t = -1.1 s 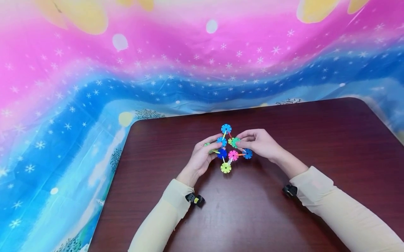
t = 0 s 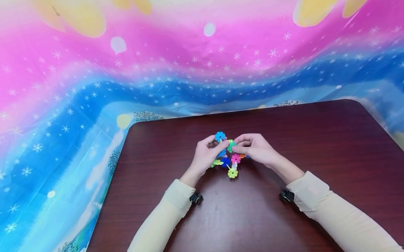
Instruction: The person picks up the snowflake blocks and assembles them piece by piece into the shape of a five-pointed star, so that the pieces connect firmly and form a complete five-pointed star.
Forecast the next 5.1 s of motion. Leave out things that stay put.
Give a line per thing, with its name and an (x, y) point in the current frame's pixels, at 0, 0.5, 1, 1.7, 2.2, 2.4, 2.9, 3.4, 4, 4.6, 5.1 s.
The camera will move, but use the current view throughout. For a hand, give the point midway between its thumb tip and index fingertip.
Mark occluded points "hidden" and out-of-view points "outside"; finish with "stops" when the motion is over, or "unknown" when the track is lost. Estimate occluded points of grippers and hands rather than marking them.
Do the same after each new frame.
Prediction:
multicolored snowflake block assembly: (228, 155) (228, 159) (220, 154) (170, 146) (170, 146) (172, 145) (193, 150) (216, 152) (219, 152) stops
small yellow and orange snowflake cluster: (231, 143) (231, 143) (231, 143) (231, 143) (202, 159) (202, 160) (220, 147) (231, 137) stops
left hand: (230, 141) (232, 146) (217, 138) (165, 134) (164, 134) (167, 133) (191, 137) (216, 140) (221, 140) stops
right hand: (234, 147) (235, 150) (235, 134) (208, 150) (202, 159) (204, 159) (222, 144) (236, 134) stops

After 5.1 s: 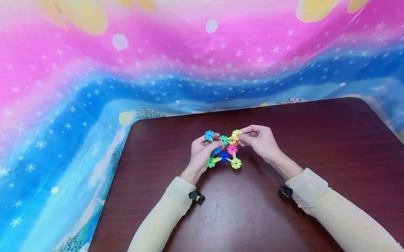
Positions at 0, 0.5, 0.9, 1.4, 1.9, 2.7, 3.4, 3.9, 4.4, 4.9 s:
multicolored snowflake block assembly: (223, 150) (222, 149) (219, 146) (225, 148) (229, 148) (231, 150) (232, 151) (234, 154) (233, 154) (236, 157)
small yellow and orange snowflake cluster: (235, 136) (233, 133) (227, 129) (225, 129) (224, 130) (225, 129) (222, 132) (225, 133) stops
single yellow-green snowflake block: (232, 141) (232, 141) (232, 141) (237, 141) (249, 128) (235, 139) (234, 141) (235, 142) (237, 142) (237, 145)
left hand: (224, 139) (221, 137) (215, 134) (217, 138) (222, 137) (227, 135) (228, 134) (231, 136) (233, 140) (234, 142)
right hand: (240, 135) (242, 125) (240, 137) (242, 141) (252, 129) (238, 138) (238, 141) (240, 140) (242, 135) (241, 141)

